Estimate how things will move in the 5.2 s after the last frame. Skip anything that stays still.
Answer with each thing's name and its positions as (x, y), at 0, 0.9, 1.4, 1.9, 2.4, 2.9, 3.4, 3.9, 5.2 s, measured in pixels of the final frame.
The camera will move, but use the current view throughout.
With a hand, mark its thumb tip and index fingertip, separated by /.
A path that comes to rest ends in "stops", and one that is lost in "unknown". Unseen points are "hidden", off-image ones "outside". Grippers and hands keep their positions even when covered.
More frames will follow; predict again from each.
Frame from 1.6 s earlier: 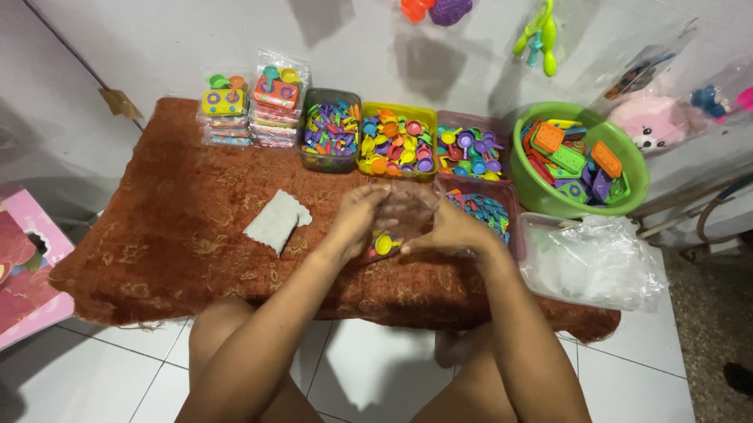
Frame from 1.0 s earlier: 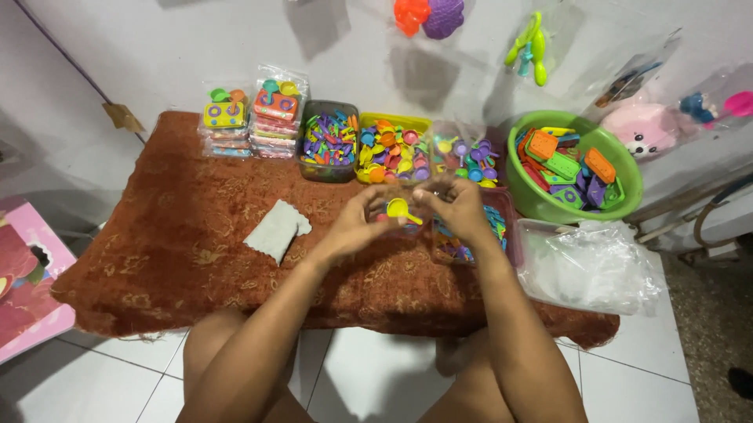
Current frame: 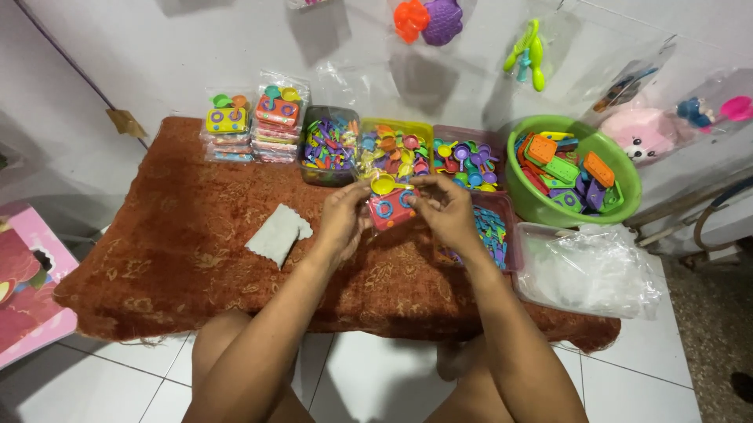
clear plastic bag with toy stove and yellow pan: (387, 195) (388, 199) (386, 201) (367, 192) (370, 205) (403, 230) (410, 239) (409, 246) (398, 241)
small purple toy pan: hidden hidden hidden hidden (399, 181) (486, 146) (451, 179) (429, 202) (404, 224)
left hand: (367, 186)/(374, 178) (375, 190)/(383, 185) (375, 189)/(386, 187) (345, 181)/(358, 171) (353, 197)/(365, 192) (382, 225)/(392, 227) (398, 241)/(404, 230) (396, 252)/(404, 234) (395, 237)/(395, 218)
right hand: (406, 199)/(411, 179) (402, 207)/(416, 168) (406, 190)/(423, 157) (361, 217)/(357, 215) (394, 191)/(394, 178) (481, 165)/(490, 138) (445, 183)/(450, 176) (430, 196)/(434, 195) (408, 226)/(411, 216)

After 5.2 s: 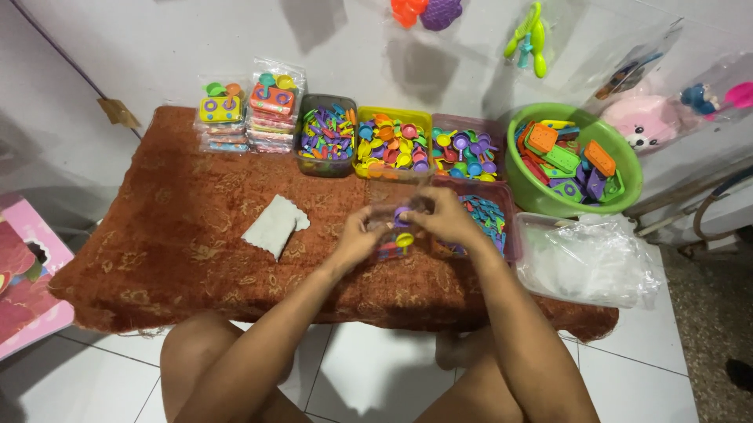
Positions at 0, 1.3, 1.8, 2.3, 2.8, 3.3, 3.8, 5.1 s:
clear plastic bag with toy stove and yellow pan: (397, 234) (398, 222) (396, 219) (397, 218) (396, 204) (397, 195) (395, 195) (411, 206)
small purple toy pan: (402, 216) (393, 214) (389, 206) (383, 204) (385, 197) (385, 189) (384, 191) (397, 199)
left hand: (393, 229)/(393, 211) (399, 234)/(397, 221) (398, 220)/(394, 206) (400, 214)/(393, 208) (382, 187)/(385, 180) (374, 174)/(374, 164) (370, 176)/(369, 166) (403, 211)/(382, 166)
right hand: (406, 218)/(409, 208) (408, 197)/(413, 184) (403, 211)/(406, 190) (402, 203)/(406, 190) (417, 180)/(419, 172) (427, 169)/(430, 160) (429, 172)/(436, 169) (435, 174)/(439, 167)

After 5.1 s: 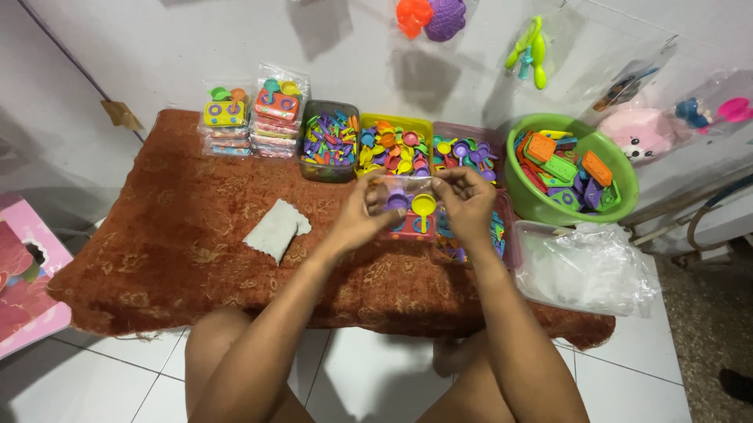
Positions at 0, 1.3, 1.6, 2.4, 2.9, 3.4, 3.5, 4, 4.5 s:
clear plastic bag with toy stove and yellow pan: (411, 211) (293, 114) (187, 76) (215, 91) (225, 86) stops
small purple toy pan: (398, 204) (277, 98) (168, 58) (202, 75) (217, 71) stops
purple and white wiping cloth: (277, 230) (277, 230) (277, 230) (277, 230) (277, 230) (265, 207) (278, 181) (343, 187) (373, 196)
left hand: (404, 216)/(383, 172) (275, 128)/(256, 116) (167, 80)/(160, 72) (197, 91)/(185, 87) (213, 93)/(192, 69) (265, 197)/(274, 181) (270, 162)/(271, 169) (325, 152)/(331, 157) (349, 179)/(366, 169)
right hand: (436, 180)/(439, 173) (430, 183)/(447, 147) (426, 209)/(435, 159) (398, 232)/(401, 191) (377, 238)/(368, 209) (420, 216)/(419, 195) (457, 200)/(457, 174) (580, 214)/(591, 211) (568, 179)/(566, 177)

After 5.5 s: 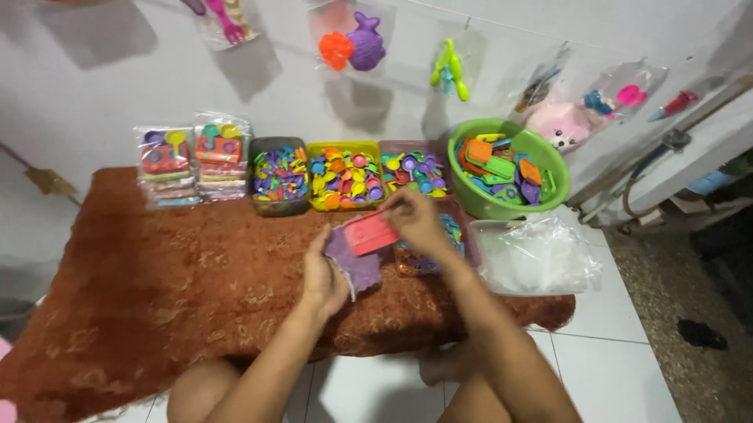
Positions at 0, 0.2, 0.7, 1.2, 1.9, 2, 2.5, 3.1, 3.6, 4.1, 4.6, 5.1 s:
purple and white wiping cloth: (354, 263) (327, 253) (328, 249) (317, 253) (329, 261) (327, 254) (328, 262) (324, 264) (337, 266) (333, 262) (332, 240) (330, 248)
red toy stove with blue burners: (371, 233) (336, 247) (337, 243) (315, 259) (345, 245) (334, 257) (334, 240) (332, 257) (352, 249) (335, 276) (329, 266) (326, 262)
left hand: (329, 227)/(349, 225) (317, 231)/(324, 234) (305, 227)/(329, 221) (295, 230)/(322, 224) (312, 231)/(335, 234) (308, 234)/(329, 235) (303, 231)/(328, 227) (308, 237)/(331, 232) (322, 238)/(345, 241) (321, 246)/(340, 246) (306, 238)/(331, 232) (306, 241)/(330, 231)
right hand: (383, 218)/(382, 210) (330, 258)/(336, 235) (326, 257)/(335, 232) (311, 282)/(306, 256) (335, 254)/(339, 240) (324, 274)/(324, 255) (344, 258)/(340, 252) (332, 277)/(328, 261) (351, 265)/(349, 249) (336, 296)/(335, 273) (328, 292)/(324, 258) (349, 274)/(322, 258)

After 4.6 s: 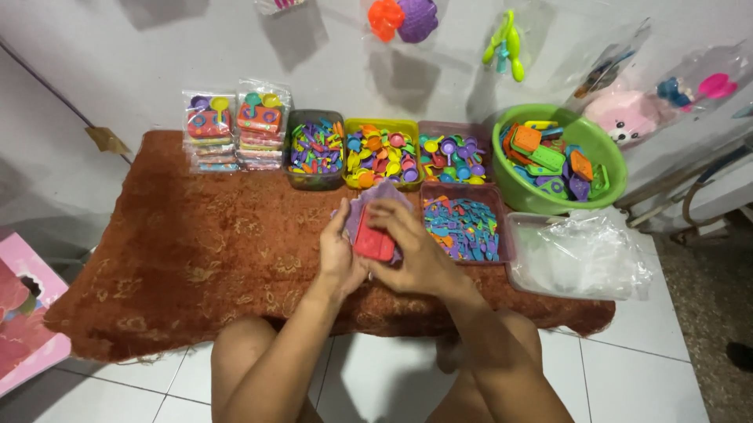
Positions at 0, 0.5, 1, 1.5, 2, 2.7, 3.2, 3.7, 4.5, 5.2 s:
purple and white wiping cloth: (372, 209) (370, 217) (373, 228) (370, 224) (372, 226) (370, 227) (367, 232) (372, 229) (377, 243) (373, 246)
red toy stove with blue burners: (374, 235) (370, 230) (387, 209) (376, 221) (389, 210) (393, 212) (386, 215) (403, 203) (396, 210) (381, 211)
left hand: (345, 204)/(371, 201) (345, 208)/(370, 199) (352, 205)/(373, 198) (352, 206)/(373, 202) (353, 205)/(373, 200) (348, 203)/(372, 198) (350, 206)/(374, 199) (350, 199)/(378, 199) (365, 202)/(381, 212) (382, 211)/(367, 197)
right hand: (367, 261)/(366, 226) (388, 245)/(363, 226) (405, 226)/(383, 206) (393, 250)/(364, 230) (400, 226)/(384, 213) (406, 223)/(399, 227) (374, 241)/(381, 226) (389, 223)/(399, 211) (378, 232)/(399, 185) (387, 258)/(378, 219)

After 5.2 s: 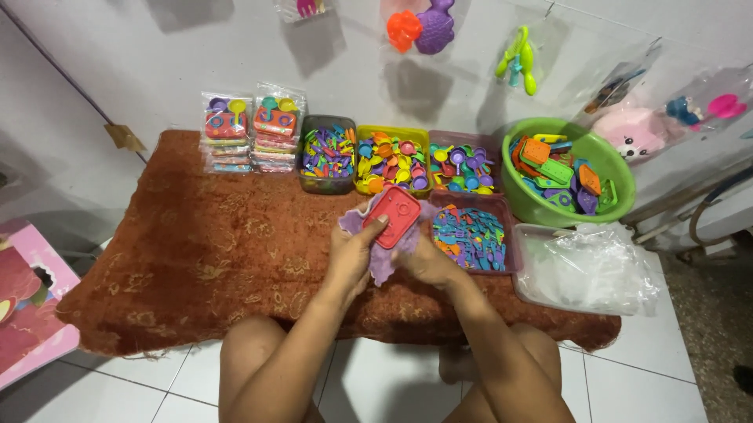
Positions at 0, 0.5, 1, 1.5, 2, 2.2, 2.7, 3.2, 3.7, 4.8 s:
purple and white wiping cloth: (382, 250) (446, 218) (421, 211) (417, 213) (413, 208) (410, 206) (390, 222) (381, 232) (385, 235) (400, 220)
red toy stove with blue burners: (392, 216) (403, 219) (395, 213) (389, 226) (392, 239) (389, 236) (371, 239) (368, 215) (380, 209) (383, 238)
left hand: (393, 215)/(379, 201) (408, 236)/(390, 196) (405, 236)/(389, 194) (370, 210)/(394, 226) (377, 215)/(396, 236) (375, 216)/(394, 236) (361, 214)/(377, 219) (344, 205)/(371, 207) (346, 195)/(382, 210) (367, 212)/(384, 216)
right hand: (396, 263)/(388, 224) (405, 221)/(418, 216) (412, 219)/(397, 222) (402, 230)/(398, 221) (407, 220)/(398, 240) (403, 220)/(394, 231) (380, 246)/(378, 226) (378, 254)/(371, 240) (368, 253)/(369, 232) (385, 232)/(381, 223)

